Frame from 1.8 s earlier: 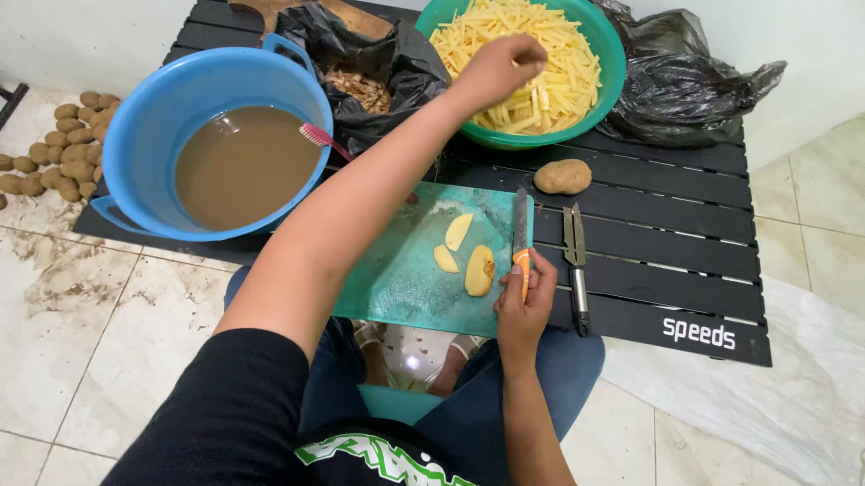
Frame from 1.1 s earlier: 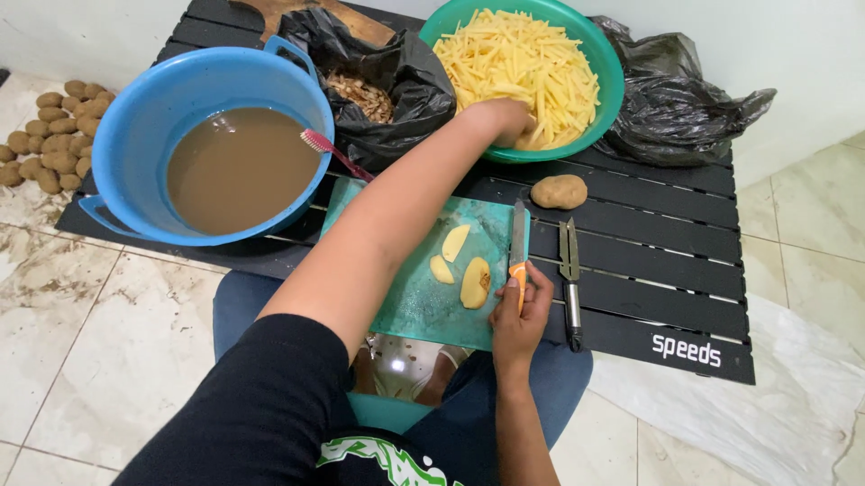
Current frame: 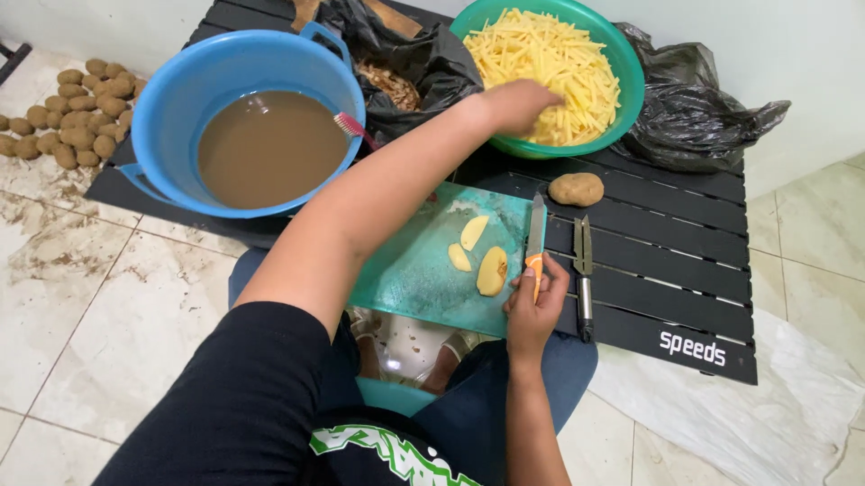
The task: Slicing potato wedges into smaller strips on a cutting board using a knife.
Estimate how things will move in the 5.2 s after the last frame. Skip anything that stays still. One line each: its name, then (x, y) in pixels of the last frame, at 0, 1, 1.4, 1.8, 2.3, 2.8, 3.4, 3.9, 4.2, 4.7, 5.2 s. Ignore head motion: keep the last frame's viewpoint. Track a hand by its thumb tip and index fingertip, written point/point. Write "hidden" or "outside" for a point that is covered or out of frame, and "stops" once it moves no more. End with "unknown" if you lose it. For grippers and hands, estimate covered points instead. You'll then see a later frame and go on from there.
orange-handled knife: (535, 251) (534, 256) (520, 256) (436, 272) (430, 262) (423, 266) (436, 299) (439, 285) (424, 266) (422, 270) (428, 302)
small peeled potato wedge: (459, 257) (422, 260) (420, 251) stops
left hand: (521, 120)/(567, 103) (426, 261)/(431, 255) (425, 249)/(435, 223) (420, 260)/(415, 245) (414, 262)/(412, 246) stops
right hand: (534, 272)/(541, 257) (533, 276)/(543, 261) (517, 281)/(529, 263) (439, 292)/(441, 271) (431, 279)/(430, 261) (426, 284)/(426, 265) (437, 320)/(440, 299) (441, 303)/(441, 281) (427, 281)/(428, 264) (425, 288)/(426, 271) (433, 323)/(433, 305)

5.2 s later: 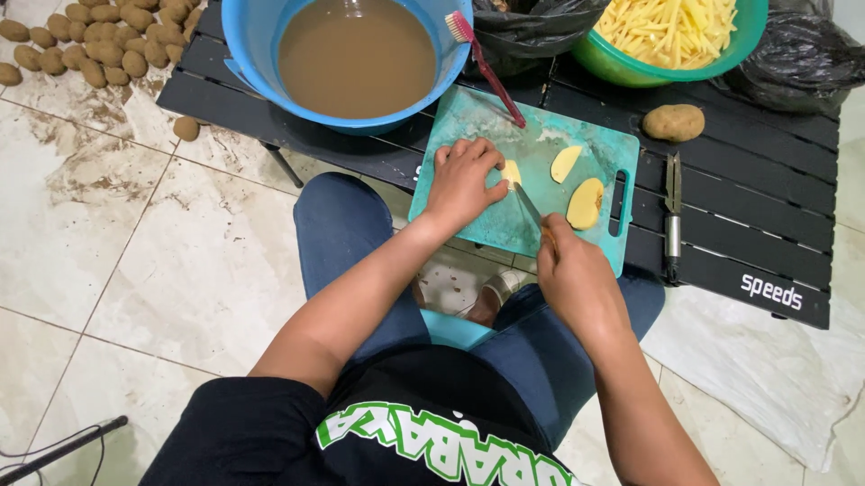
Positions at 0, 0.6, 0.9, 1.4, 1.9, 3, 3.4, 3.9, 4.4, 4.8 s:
orange-handled knife: (539, 221) (539, 194) (533, 193) (537, 215) (580, 228) (552, 233) (532, 218) (546, 220) (641, 209) (645, 209)
small peeled potato wedge: (511, 174) (511, 177) (510, 176) (511, 172) (511, 175) (498, 174) (500, 173) (495, 167) (513, 152) (643, 49)
left hand: (505, 187)/(497, 173) (502, 186)/(496, 174) (503, 186)/(495, 175) (503, 184)/(495, 175) (492, 175)/(491, 173) (490, 166)/(488, 165) (487, 175)/(492, 171) (498, 188)/(496, 164) (520, 133)/(529, 126) (658, 37)/(669, 20)
right hand: (547, 241)/(541, 226) (542, 214)/(539, 194) (538, 211)/(534, 192) (541, 233)/(536, 214) (595, 246)/(590, 230) (568, 244)/(564, 229) (545, 227)/(541, 216) (558, 231)/(555, 218) (652, 228)/(655, 215) (653, 226)/(654, 217)

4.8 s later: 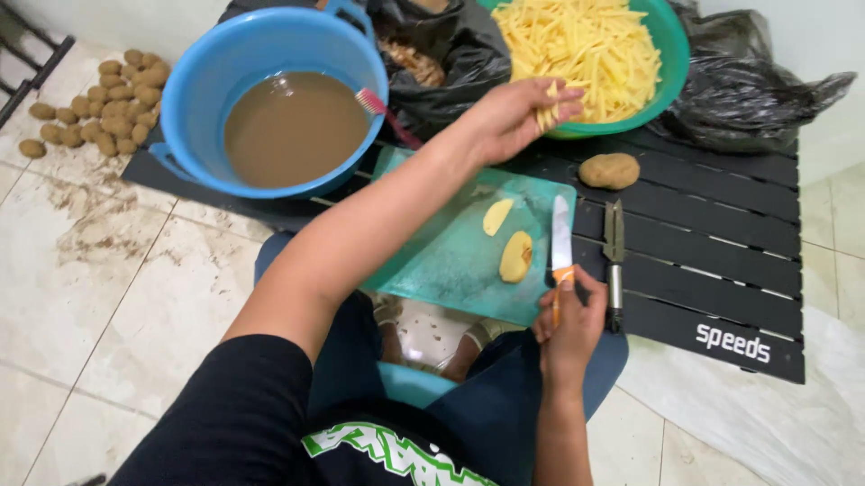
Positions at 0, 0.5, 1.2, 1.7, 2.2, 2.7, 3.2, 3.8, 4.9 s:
orange-handled knife: (562, 263) (545, 266) (551, 264) (552, 268) (503, 277) (499, 280) (472, 290) (452, 303) (443, 299)
small peeled potato wedge: (547, 111) (587, 68) hidden hidden hidden hidden hidden hidden hidden
longer peeled potato wedge: (496, 216) (496, 216) (496, 216) (495, 222) (476, 205) (433, 213) (419, 242) (427, 245) (426, 245)
left hand: (556, 100)/(567, 84) (590, 74)/(578, 82) (550, 99)/(556, 105) (504, 215)/(510, 194) (467, 199)/(470, 189) (426, 218)/(424, 203) (412, 253)/(415, 235) (426, 259)/(422, 240) (424, 260)/(421, 241)
right hand: (569, 281)/(574, 271) (551, 288)/(554, 271) (556, 287)/(560, 271) (555, 289)/(564, 272) (507, 304)/(516, 284) (499, 306)/(509, 286) (479, 314)/(482, 293) (451, 326)/(456, 305) (437, 321)/(444, 304)

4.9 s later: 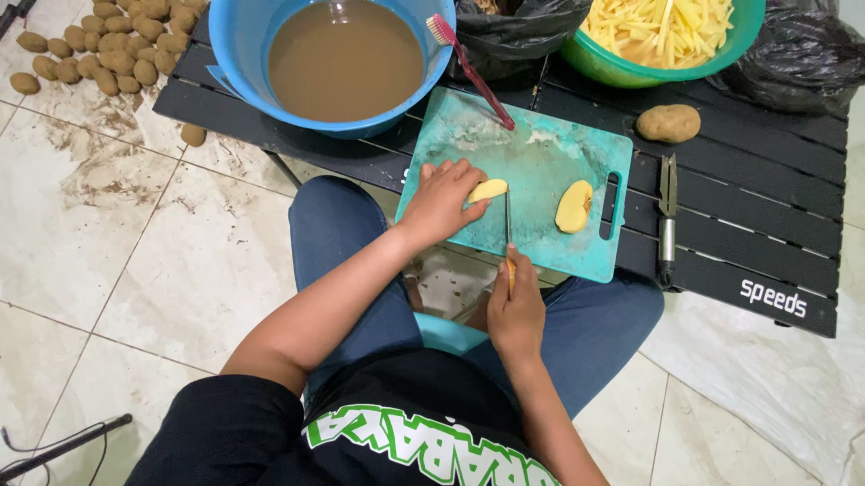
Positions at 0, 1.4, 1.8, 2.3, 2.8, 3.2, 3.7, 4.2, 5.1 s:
orange-handled knife: (510, 244) (504, 92) (541, 159) (558, 221) (539, 227) (541, 225) (525, 207) (526, 204) (524, 214)
left hand: (484, 206)/(482, 186) (483, 208)/(473, 188) (479, 204)/(481, 185) (478, 187)/(480, 167) (491, 192)/(488, 186) (495, 187)/(496, 158) (494, 212)/(496, 181) stops
right hand: (504, 265)/(508, 250) (513, 114)/(522, 102) (551, 183)/(561, 171) (567, 240)/(575, 231) (543, 246)/(552, 234) (544, 247)/(555, 234) (527, 232)/(530, 214) (530, 229)/(532, 206) (532, 241)/(527, 226)

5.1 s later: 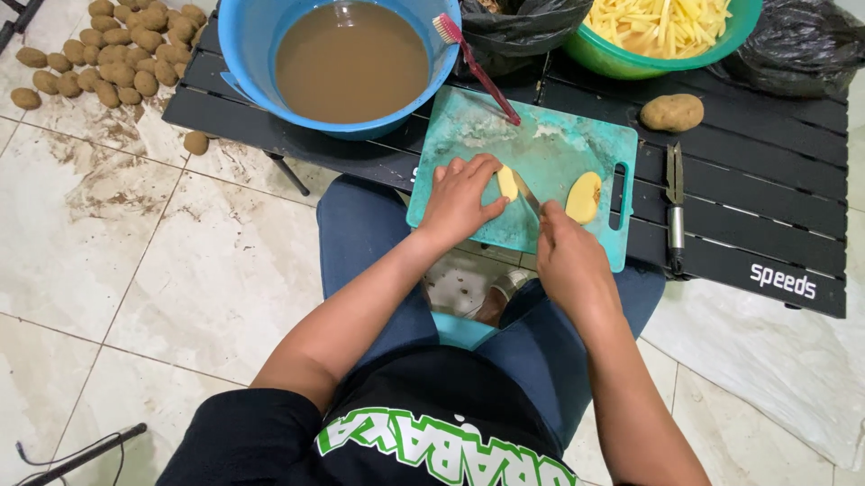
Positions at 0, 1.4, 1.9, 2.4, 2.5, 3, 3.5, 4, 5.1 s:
orange-handled knife: (535, 207) (526, 204) (550, 243) (523, 190) (523, 189) (530, 218) (548, 214) (520, 188) (546, 247)
right hand: (545, 232)/(538, 218) (530, 226)/(529, 214) (559, 262)/(554, 244) (529, 209)/(525, 194) (528, 210)/(525, 196) (536, 239)/(535, 228) (557, 233)/(552, 216) (525, 208)/(522, 195) (556, 273)/(552, 256)

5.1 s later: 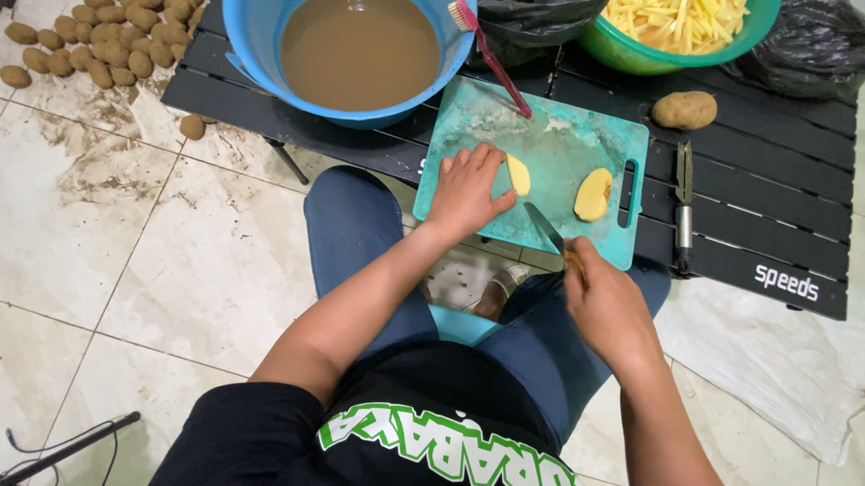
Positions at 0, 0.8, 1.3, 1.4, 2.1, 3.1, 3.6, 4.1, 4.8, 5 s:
orange-handled knife: (558, 243) (553, 227) (558, 223) (560, 218) (533, 199) (555, 228) (585, 216) (714, 168) (676, 213) (676, 220)
longer peeled potato wedge: (518, 174) (518, 175) (527, 173) (525, 174) (523, 174) (520, 173) (549, 150) outside hidden hidden
left hand: (512, 196)/(502, 163) (499, 191)/(501, 183) (495, 189)/(505, 179) (495, 189)/(506, 179) (506, 192)/(506, 177) (519, 192)/(517, 168) (552, 167)/(550, 146) outside (702, 27)/outside (637, 174)/(640, 139)
right hand: (568, 270)/(563, 252) (558, 248)/(557, 229) (564, 245)/(562, 226) (565, 240)/(564, 219) (539, 225)/(536, 201) (564, 240)/(564, 226) (596, 231)/(595, 213) (721, 184)/(725, 174) (684, 229)/(685, 218) (683, 238)/(691, 224)

